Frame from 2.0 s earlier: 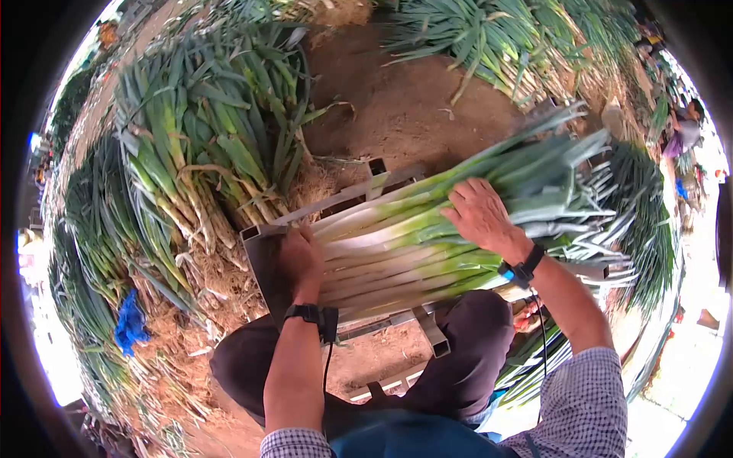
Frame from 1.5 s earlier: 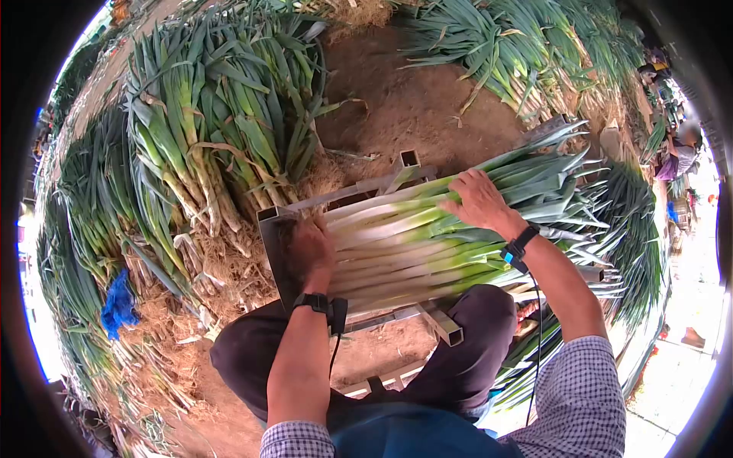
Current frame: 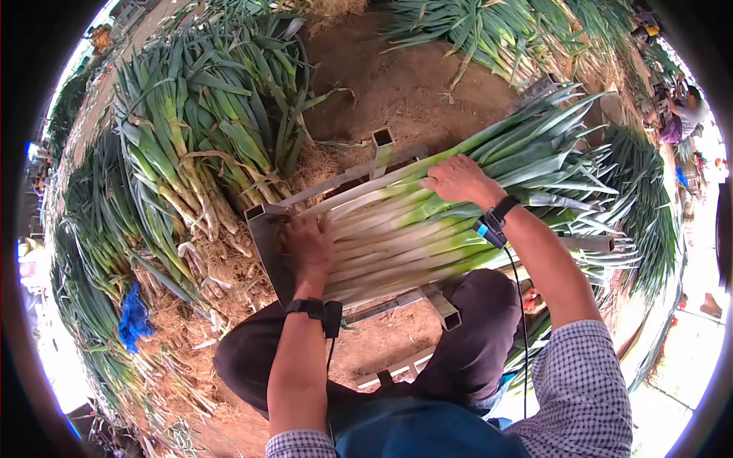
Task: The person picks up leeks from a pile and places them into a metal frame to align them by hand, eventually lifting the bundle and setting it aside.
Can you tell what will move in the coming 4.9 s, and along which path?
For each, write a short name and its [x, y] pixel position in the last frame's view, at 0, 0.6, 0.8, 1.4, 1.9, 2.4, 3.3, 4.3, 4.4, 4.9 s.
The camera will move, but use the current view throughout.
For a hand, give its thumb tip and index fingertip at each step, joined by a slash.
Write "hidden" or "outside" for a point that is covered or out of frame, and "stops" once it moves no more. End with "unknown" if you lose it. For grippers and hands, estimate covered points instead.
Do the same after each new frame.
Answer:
long thick leek with white stalk and roots: hidden [565, 257] [565, 257] [572, 260] [597, 306] [664, 306] [643, 209] [441, 158] [443, 158] [426, 158]
left hand: [326, 218]/[312, 219] [341, 213]/[333, 211] [337, 213]/[331, 210] [328, 215]/[319, 213] [328, 213]/[322, 205] [333, 213]/[328, 203] [352, 220]/[340, 216] stops
right hand: [426, 182]/[440, 182] [509, 228]/[514, 224] [578, 302]/[575, 302] [560, 252]/[551, 259] [591, 314]/[597, 304] [653, 298]/[662, 289] [647, 233]/[652, 206] [449, 171]/[438, 141] [448, 173]/[438, 145] [433, 170]/[422, 149]

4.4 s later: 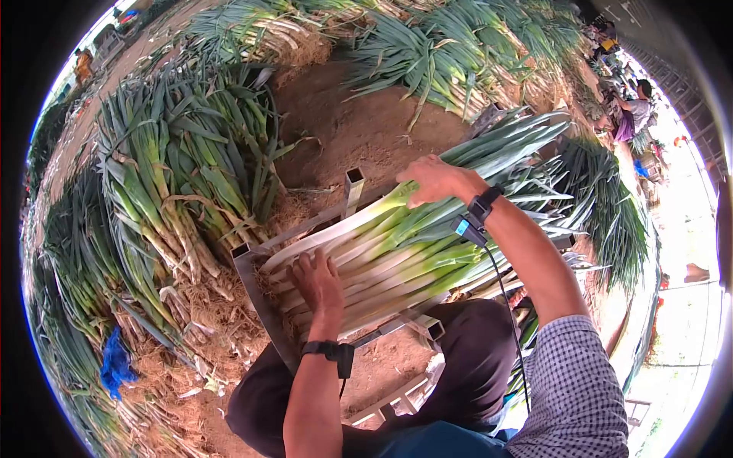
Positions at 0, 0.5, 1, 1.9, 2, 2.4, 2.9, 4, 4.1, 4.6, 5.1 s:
long thick leek with white stalk and roots: [407, 192] [392, 194] [385, 204] [393, 198] [389, 199] stops
left hand: [330, 260]/[319, 250] [331, 260]/[319, 251] [329, 260]/[317, 248] [306, 233]/[300, 239] [305, 234]/[295, 231] [317, 257]/[296, 231] [318, 267]/[295, 236] [318, 264]/[298, 236] [313, 264]/[295, 238] [319, 298]/[313, 276] [313, 297]/[302, 275]
right hand: [412, 203]/[401, 180] [399, 203]/[388, 184] [391, 211]/[387, 194] [413, 224]/[412, 224] [412, 223]/[409, 222] [397, 221]/[395, 220] [399, 224]/[397, 221] [396, 236]/[400, 220] stops

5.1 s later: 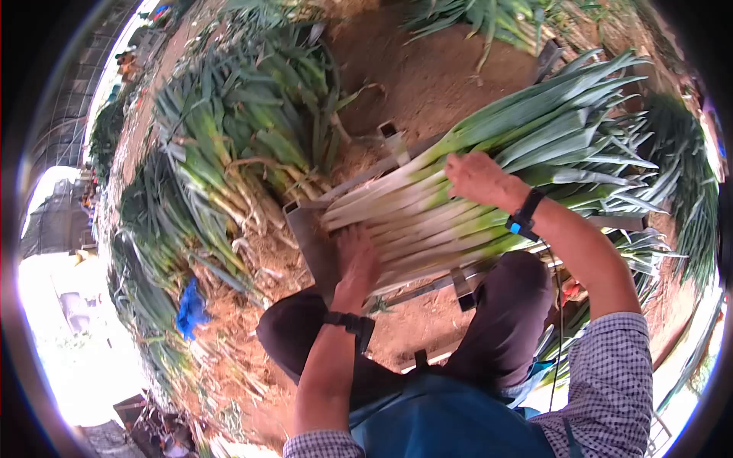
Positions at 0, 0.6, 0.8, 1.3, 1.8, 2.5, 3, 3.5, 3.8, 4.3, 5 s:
left hand: [367, 248]/[358, 227] [375, 239]/[361, 222] [372, 240]/[360, 227] [373, 242]/[362, 218] [374, 238]/[363, 219] [368, 230]/[365, 215] [357, 241]/[358, 232] [362, 237]/[361, 222] [366, 237]/[352, 212] [375, 230]/[358, 205] [386, 191]/[368, 180]
right hand: [454, 193]/[457, 177] [457, 193]/[459, 178] [454, 198]/[455, 178] [451, 196]/[450, 173] [452, 194]/[453, 176] [455, 184]/[457, 174] [453, 195]/[452, 177] [448, 189]/[445, 179] [399, 182]/[399, 176] [459, 167]/[458, 137] [455, 185]/[451, 141]

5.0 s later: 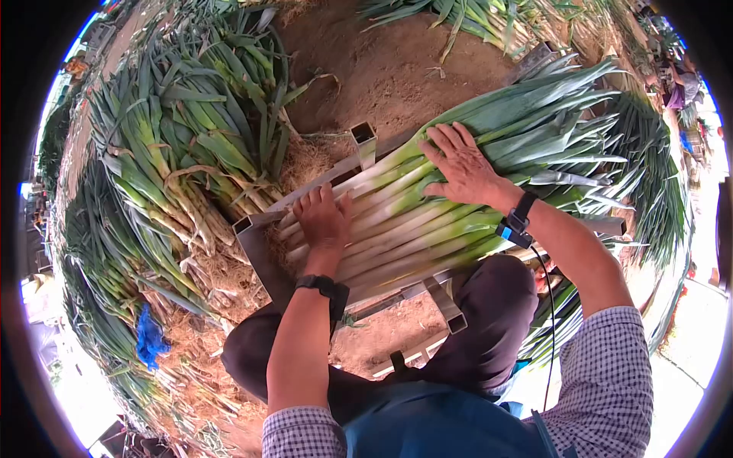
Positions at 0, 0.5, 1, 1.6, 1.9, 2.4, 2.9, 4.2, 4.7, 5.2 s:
left hand: [348, 200]/[327, 188] [353, 208]/[329, 185] [350, 207]/[327, 187] [361, 221]/[326, 186] [359, 233]/[329, 198] [367, 288]/[349, 263] [456, 368]/[446, 346] [439, 377]/[437, 353] [455, 371]/[450, 359] [342, 279]/[336, 264]
right hand: [427, 193]/[424, 144] [433, 193]/[428, 173] [424, 204]/[426, 196] [421, 196]/[421, 184] [432, 188]/[437, 177] [488, 339]/[505, 300] [536, 288]/[537, 286] unknown

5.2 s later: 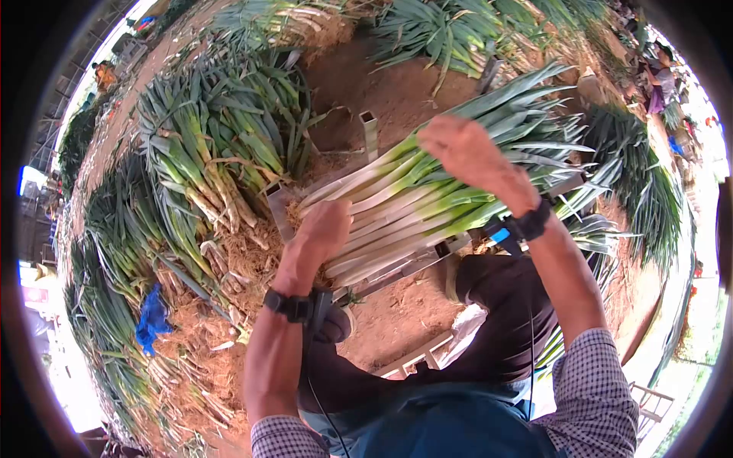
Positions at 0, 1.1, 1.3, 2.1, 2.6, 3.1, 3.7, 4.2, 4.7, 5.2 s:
leek with curved white stalk: hidden [403, 177] [404, 182] [416, 158] [404, 171] [399, 195] [399, 195] [398, 185] [395, 194] [396, 194]
left hand: [350, 219]/[345, 210] [320, 227]/[326, 222] [325, 216]/[330, 212] [377, 214]/[365, 204] [378, 221]/[368, 216] [382, 224]/[374, 219] [377, 234]/[374, 224] [375, 230]/[360, 216] [379, 230]/[366, 217] [376, 229]/[356, 212]
right hand: [426, 144]/[429, 144] [402, 194]/[402, 192] [404, 186]/[404, 184] [405, 158]/[408, 153] [401, 173]/[405, 170] [396, 197]/[399, 193] [385, 198]/[394, 195] [391, 192]/[391, 182] [386, 204]/[380, 199] [383, 206]/[382, 202]

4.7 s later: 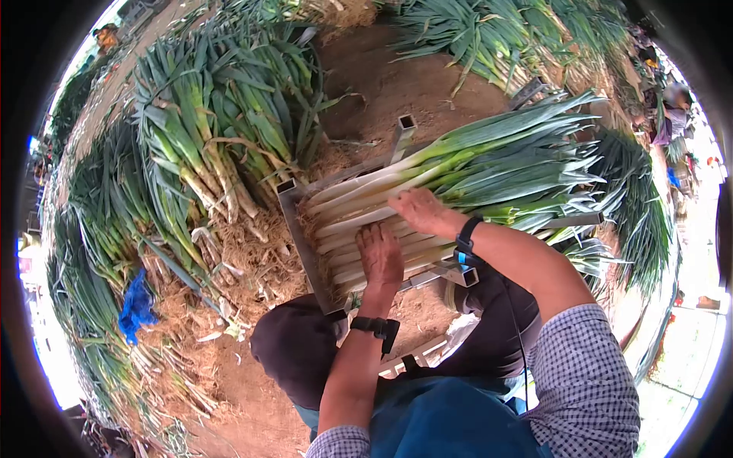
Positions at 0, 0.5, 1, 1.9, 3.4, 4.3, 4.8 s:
leek with curved white stalk: [415, 202] [414, 202] [436, 185] stops
left hand: [395, 239]/[384, 223] [394, 237]/[374, 217] [396, 243]/[372, 223] [397, 246]/[374, 225] [403, 239]/[372, 217] [384, 208]/[345, 188] [337, 208]/[334, 202]
right hand: [406, 211]/[400, 206] [403, 214]/[402, 209] [449, 177]/[450, 178] [432, 196]/[434, 195] [466, 196]/[478, 187] [468, 191]/[473, 181] [471, 188]/[473, 178]

